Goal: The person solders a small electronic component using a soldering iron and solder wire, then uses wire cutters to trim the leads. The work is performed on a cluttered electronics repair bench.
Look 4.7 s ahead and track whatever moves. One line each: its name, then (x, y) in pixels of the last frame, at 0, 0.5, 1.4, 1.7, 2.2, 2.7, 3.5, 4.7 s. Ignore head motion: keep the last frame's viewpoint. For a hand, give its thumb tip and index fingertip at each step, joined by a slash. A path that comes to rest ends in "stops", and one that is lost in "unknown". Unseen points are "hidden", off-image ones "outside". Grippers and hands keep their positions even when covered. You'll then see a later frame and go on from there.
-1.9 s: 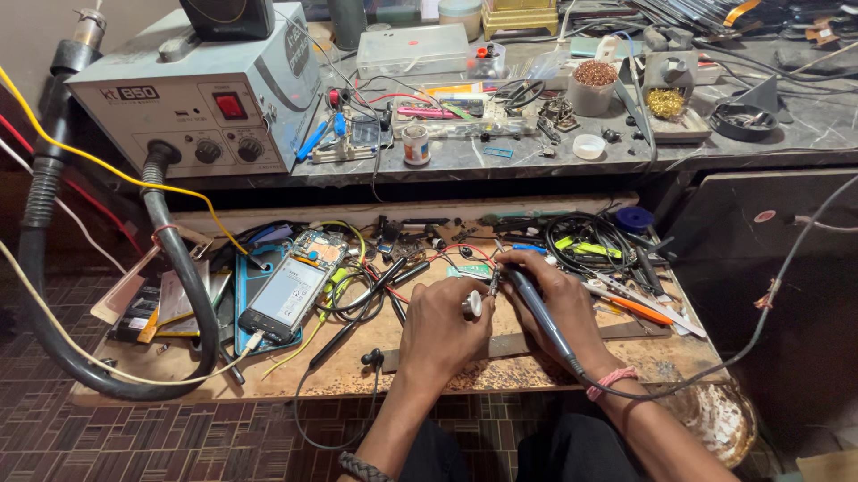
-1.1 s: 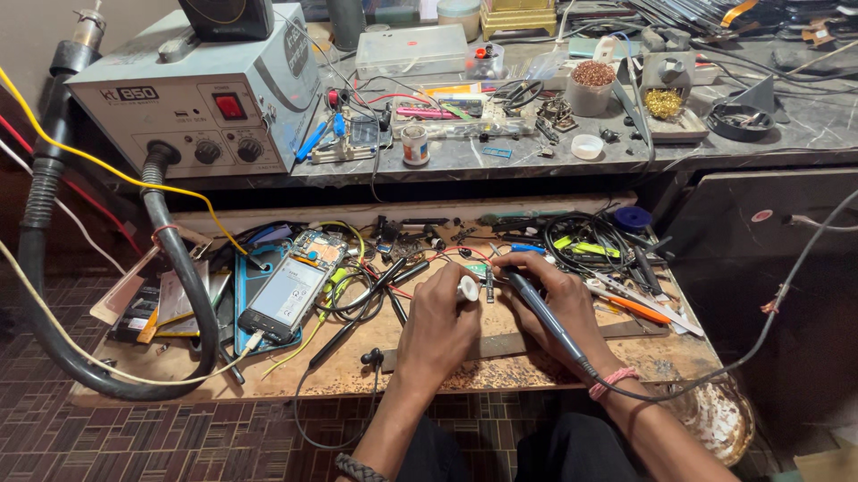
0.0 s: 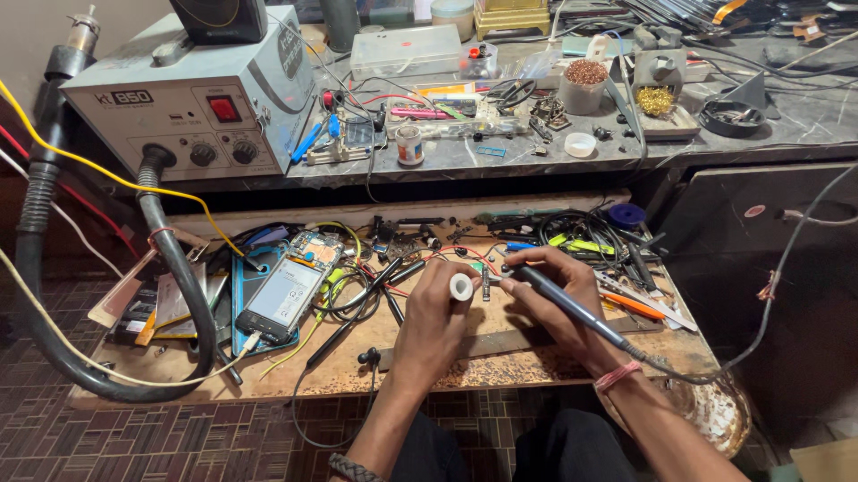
blue soldering iron: (563, 303) (591, 293) (588, 305) (595, 303) (591, 302) stops
white solder wire tube: (461, 287) (466, 288) (468, 297) (463, 309) (465, 313) (470, 320) stops
left hand: (475, 290)/(473, 281) (479, 304)/(471, 287) (480, 298)/(482, 285) (481, 309)/(473, 294) (482, 308)/(469, 309) (483, 312)/(471, 306) (480, 316)/(472, 310) (479, 317)/(472, 308)
right hand: (509, 284)/(508, 264) (538, 266)/(534, 254) (525, 292)/(530, 290) (530, 289)/(535, 291) (528, 291)/(534, 297) (525, 294)/(531, 300) stops

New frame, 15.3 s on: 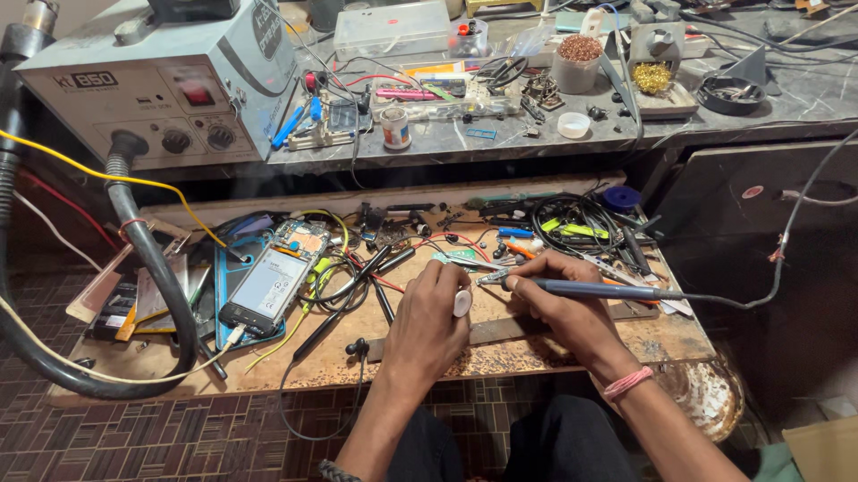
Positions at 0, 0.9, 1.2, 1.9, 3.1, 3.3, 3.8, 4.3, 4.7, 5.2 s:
right hand: (510, 280)/(511, 280) (508, 281)/(513, 285) (509, 284)/(511, 285) (517, 278)/(519, 286) (527, 298)/(537, 305) (524, 286)/(530, 294) (512, 276)/(516, 280) stops

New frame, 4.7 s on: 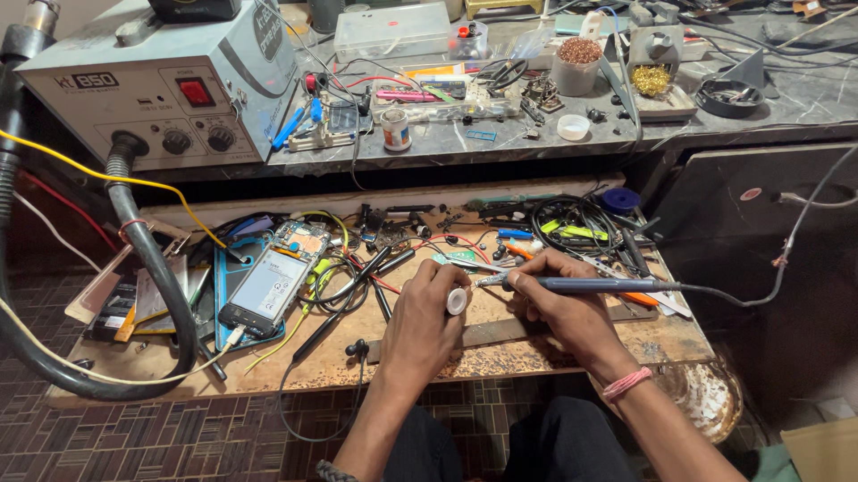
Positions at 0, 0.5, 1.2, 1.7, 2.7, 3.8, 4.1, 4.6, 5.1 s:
right hand: (512, 277)/(515, 283) (510, 277)/(514, 283) (508, 279)/(513, 285) (530, 263)/(526, 271) (515, 271)/(516, 279) (516, 269)/(516, 278) (516, 267)/(515, 274) (526, 269)/(526, 281) (509, 291)/(523, 313)

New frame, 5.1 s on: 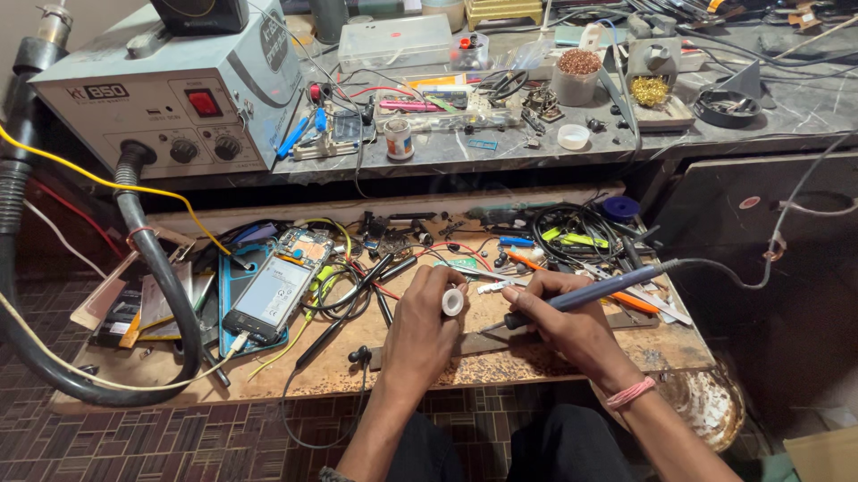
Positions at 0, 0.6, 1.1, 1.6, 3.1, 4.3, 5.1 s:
blue soldering iron: (579, 297) (574, 300) (566, 311) (565, 319) (575, 308) (577, 310) (533, 415)
white solder wire tube: (452, 303) (426, 291) (430, 290) stops
left hand: (455, 305)/(456, 289) (452, 282)/(447, 276) (453, 289)/(448, 280) (456, 291)/(448, 279) (456, 300)/(449, 281) (456, 298)/(451, 281) (451, 294)/(446, 284)
right hand: (511, 299)/(524, 321) (511, 305)/(511, 297) (497, 323)/(499, 316) (503, 336)/(503, 325) (512, 329)/(523, 331) (504, 324)/(527, 331) (486, 365)/(497, 349)

